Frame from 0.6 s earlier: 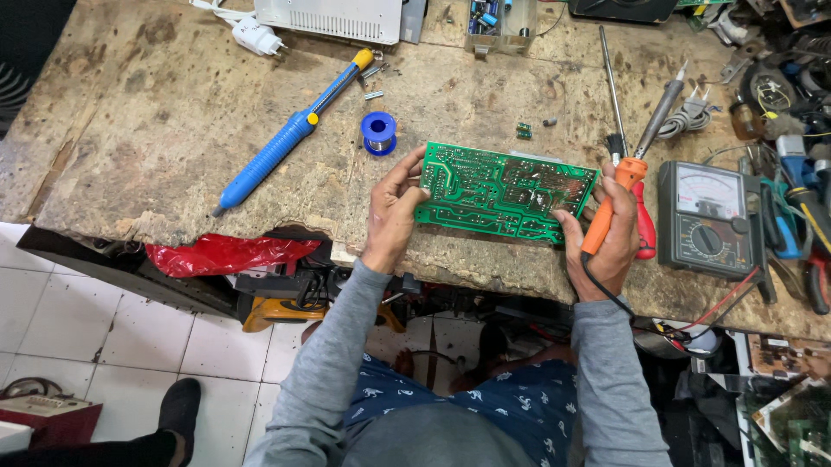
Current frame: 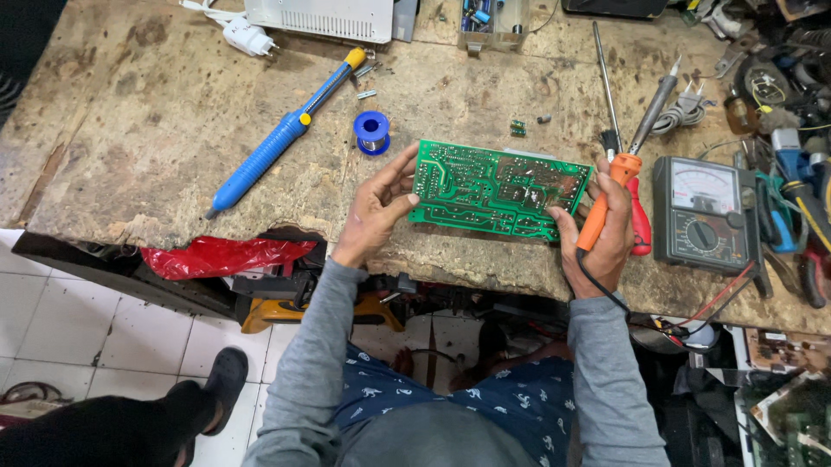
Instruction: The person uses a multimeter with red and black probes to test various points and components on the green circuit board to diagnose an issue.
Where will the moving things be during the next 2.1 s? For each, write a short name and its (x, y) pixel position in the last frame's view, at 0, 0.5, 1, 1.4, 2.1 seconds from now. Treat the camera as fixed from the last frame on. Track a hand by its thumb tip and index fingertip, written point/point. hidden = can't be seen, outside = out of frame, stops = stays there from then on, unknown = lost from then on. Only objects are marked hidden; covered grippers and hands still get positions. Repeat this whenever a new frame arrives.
orange-handled soldering iron: (626, 166) (625, 164) (621, 168) (617, 167) (611, 176)
left hand: (422, 199)/(419, 143) (417, 193)/(410, 150) (420, 192)/(413, 156) (419, 186)/(416, 157) (411, 259)/(407, 244)
right hand: (552, 204)/(603, 175) (553, 205)/(601, 176) (550, 206)/(601, 176) (551, 207)/(593, 176) (555, 213)/(588, 185)

